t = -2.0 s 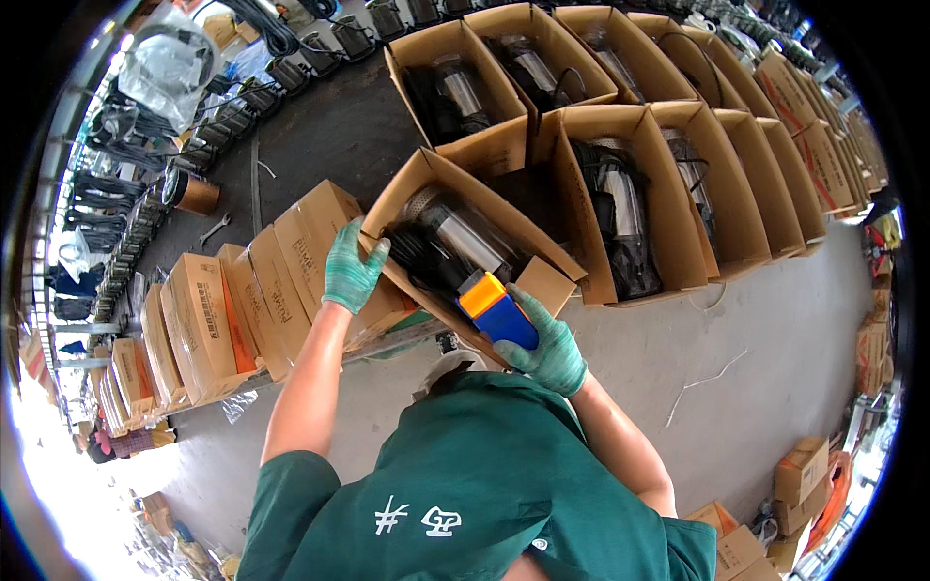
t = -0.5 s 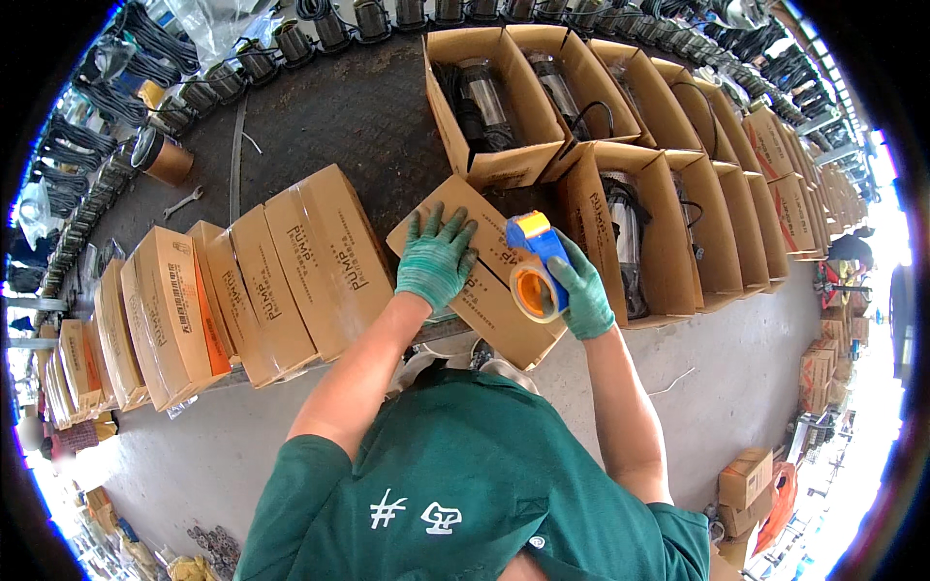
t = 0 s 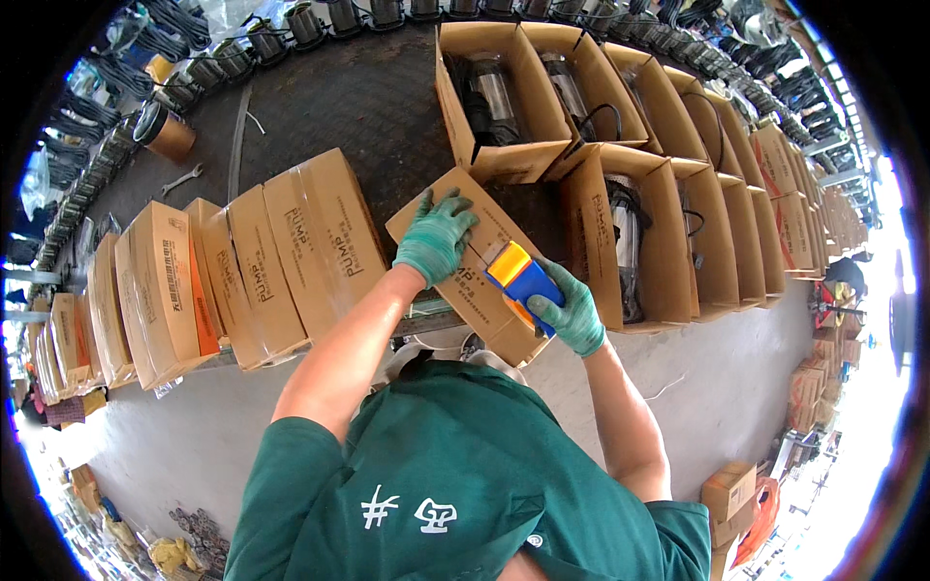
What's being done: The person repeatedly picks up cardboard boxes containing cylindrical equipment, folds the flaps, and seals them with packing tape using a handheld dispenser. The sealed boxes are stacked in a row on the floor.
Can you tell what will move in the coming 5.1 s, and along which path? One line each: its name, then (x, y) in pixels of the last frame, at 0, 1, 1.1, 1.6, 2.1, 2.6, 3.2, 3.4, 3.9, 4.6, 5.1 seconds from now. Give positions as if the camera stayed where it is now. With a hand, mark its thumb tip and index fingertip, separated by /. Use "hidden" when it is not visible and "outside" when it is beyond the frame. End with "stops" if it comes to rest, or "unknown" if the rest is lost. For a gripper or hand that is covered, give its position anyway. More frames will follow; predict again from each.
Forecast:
blue and orange tape dispenser: (523, 286) (508, 284) (519, 288) (593, 384) (542, 356) (531, 379) (473, 309) (555, 322) (555, 366) (515, 290) (492, 270)
brown cardboard pump box: (472, 267) (458, 259) (474, 260) (498, 268) (517, 275) (502, 283) (301, 244) (281, 250) (327, 201) stops
brown cardboard pump box: (500, 100) (500, 100) (500, 100) (500, 100) (500, 100) (500, 100) (500, 100) (500, 100) (497, 99) (508, 214) (498, 221)
left hand: (464, 229)/(473, 217) (411, 196)/(414, 188) (417, 202)/(421, 196) (539, 337)/(570, 303) (540, 309)/(563, 282) (462, 186)/(443, 190) (279, 121)/(268, 121) (294, 129)/(278, 121) (486, 167)/(475, 154) (464, 226)/(467, 204) (447, 191)/(441, 177)
right hand: (531, 302)/(531, 265) (514, 299)/(522, 266) (521, 302)/(529, 270) (591, 401)/(600, 369) (527, 359)/(523, 351) (541, 353)/(522, 352) (466, 343)/(462, 334) (545, 351)/(538, 342) (541, 395)/(537, 385) (506, 326)/(536, 272) (482, 301)/(511, 258)

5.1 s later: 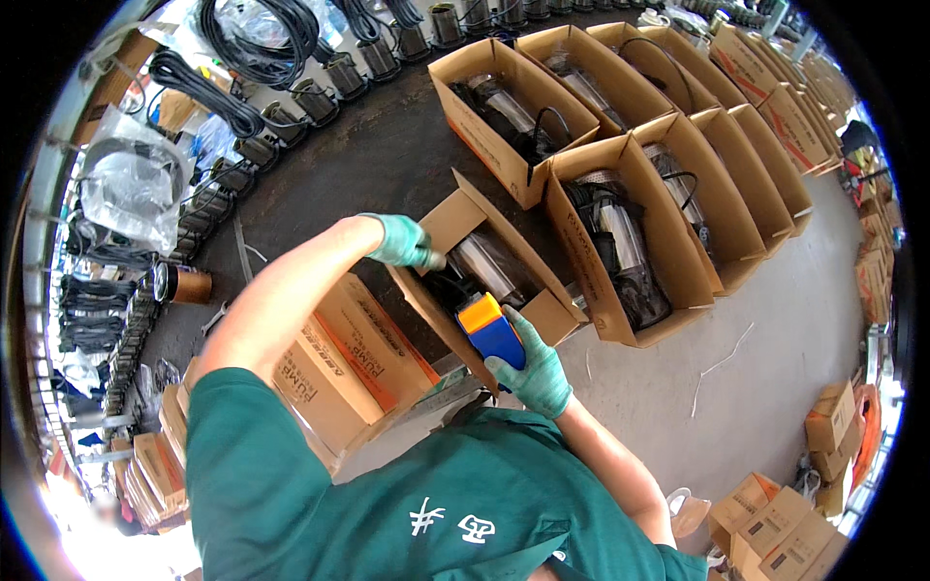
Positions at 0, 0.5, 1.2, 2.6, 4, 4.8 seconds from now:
blue and orange tape dispenser: (491, 331) (569, 263) (518, 290) (498, 299) (571, 367) (669, 392)
brown cardboard pump box: (484, 279) (488, 278) (483, 286) (473, 278) (484, 288) (419, 309)
left hand: (428, 270)/(423, 254) (453, 266)/(444, 217) (460, 249)/(467, 227) (444, 222)/(443, 217) (538, 305)/(556, 273) (546, 195)/(524, 195)
right hand: (491, 364)/(507, 312) (563, 285)/(592, 233) (517, 304)/(535, 258) (492, 317)/(511, 283) (557, 374)/(557, 365) (644, 402)/(648, 390)

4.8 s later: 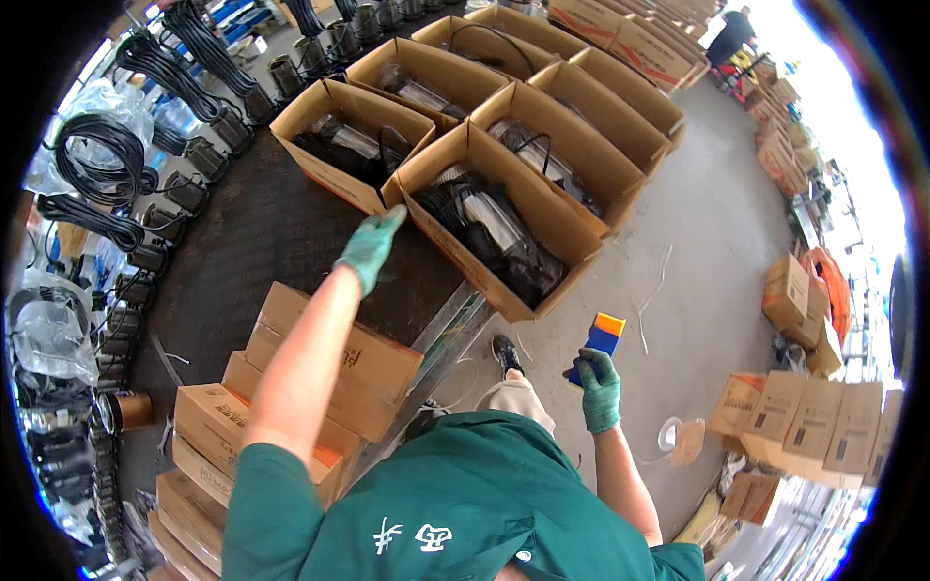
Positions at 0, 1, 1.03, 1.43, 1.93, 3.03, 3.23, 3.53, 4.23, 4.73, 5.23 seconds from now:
blue and orange tape dispenser: (599, 344) (551, 274) (553, 273) (547, 257) (543, 247) (472, 304) (476, 304) (475, 306) (473, 301) (590, 341) (582, 350)
brown cardboard pump box: (497, 222) (438, 293) (441, 292) (441, 296) (443, 289) (426, 305) (420, 306) (420, 306) (422, 302) (439, 303) (432, 296)
left hand: (402, 210)/(387, 217) (336, 301)/(324, 291) (345, 296)/(335, 295) (394, 324)/(375, 309) (397, 296)/(372, 276) (383, 265)/(375, 251) (394, 273)/(400, 278) (424, 284)/(448, 295) (332, 270)/(330, 263) (382, 246)/(386, 227) (528, 334)/(525, 284)
right hand: (577, 363)/(577, 351) (535, 330)/(540, 293) (533, 332)/(541, 288) (508, 315)/(527, 267) (525, 309)/(524, 260) (481, 319)/(473, 278) (485, 321)/(475, 278) (484, 324)/(474, 278) (471, 316)/(466, 280) (595, 356)/(588, 323) (586, 365)/(579, 329)

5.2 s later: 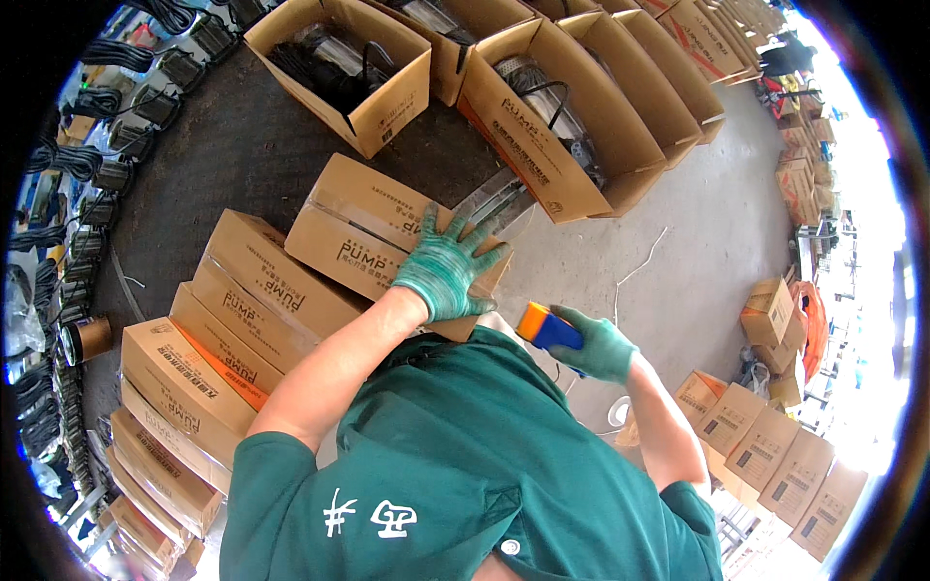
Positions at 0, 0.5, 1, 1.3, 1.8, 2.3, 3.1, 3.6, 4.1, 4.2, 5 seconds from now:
blue and orange tape dispenser: (551, 331) (515, 286) (521, 312) (516, 293) (503, 246) hidden hidden hidden hidden hidden (450, 236)
brown cardboard pump box: (395, 244) (397, 247) (420, 251) (472, 240) (235, 339) (195, 320) stops
brown cardboard pump box: (341, 70) (341, 70) (341, 70) (341, 70) (341, 70) (341, 70) (341, 70) (341, 70) (335, 62) (340, 62) (384, 155)
left hand: (495, 301)/(504, 245) (463, 259)/(468, 215) (335, 185)/(332, 198) (344, 185)/(347, 183) (186, 278)/(162, 264) (319, 452)/(228, 420) (304, 262)/(224, 207) (322, 312)/(272, 263) (371, 122)/(352, 114) (371, 111)/(355, 107) (405, 259)/(394, 225)
right hand: (551, 350)/(553, 306) (500, 300)/(494, 284) (517, 295)/(503, 295) (579, 290)/(565, 279) (513, 281)/(500, 272) unknown

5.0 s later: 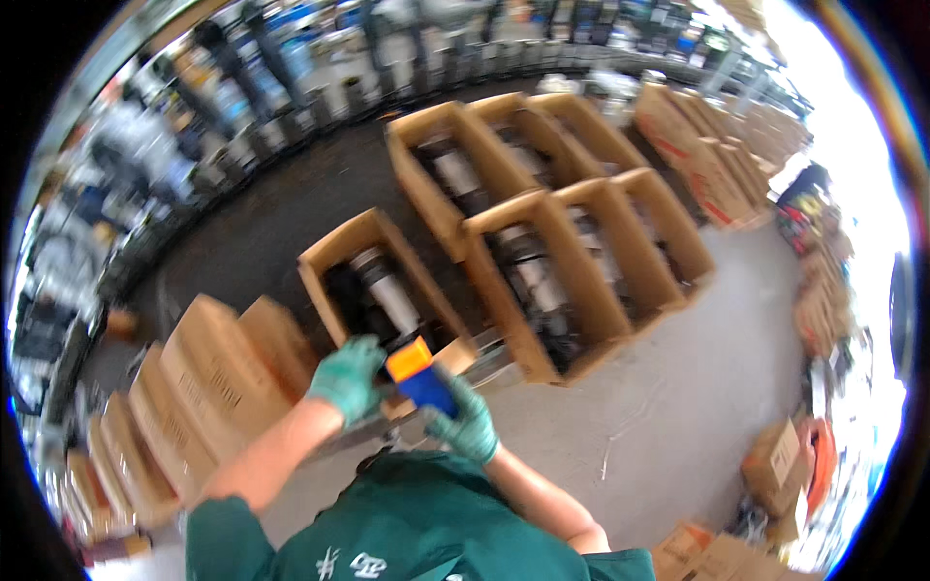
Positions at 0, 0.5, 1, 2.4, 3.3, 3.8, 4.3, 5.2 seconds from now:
blue and orange tape dispenser: (421, 378) (404, 360) (414, 359) (450, 361) (457, 367) (513, 419) (532, 444) (582, 445)
brown cardboard pump box: (385, 302) (402, 311) (399, 309) (415, 351) (406, 347) (420, 349) (421, 342) (350, 343)
left hand: (386, 386)/(384, 357) (363, 279)/(359, 271) (360, 311)/(353, 287) (373, 273)/(366, 267) (362, 262)/(365, 272) (368, 301)/(358, 290) (513, 427)/(536, 387) (446, 262)/(427, 264)
right hand: (425, 413)/(435, 366) (402, 384)/(418, 343) (412, 381)/(432, 342) (454, 376)/(462, 344) (458, 379)/(464, 349) (514, 432)/(523, 405) (508, 451)/(513, 426) (575, 451)/(575, 443)

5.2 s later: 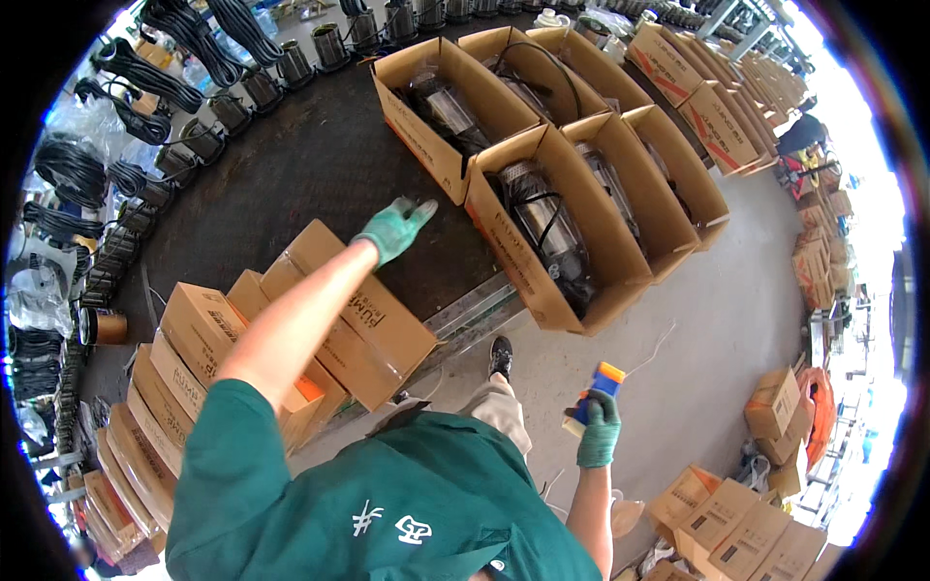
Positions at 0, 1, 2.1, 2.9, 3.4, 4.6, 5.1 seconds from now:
blue and orange tape dispenser: (596, 395) (568, 307) (576, 288) (555, 265) (548, 266) (564, 251) (508, 286)
brown cardboard pump box: (555, 228) (461, 281) (464, 274) (454, 287) (456, 288) (470, 276) (466, 269)
left hand: (437, 209)/(416, 213) (394, 298)/(410, 246) (414, 216)/(393, 209) (438, 277)/(436, 259) (444, 305)/(447, 264) (446, 245)/(433, 214) (434, 218)/(428, 201)
right hand: (589, 402)/(589, 393) (557, 337)/(556, 330) (524, 332)/(544, 298) (536, 336)/(521, 283) (544, 342)/(510, 298) (565, 298)/(559, 261) (515, 304)/(522, 263)

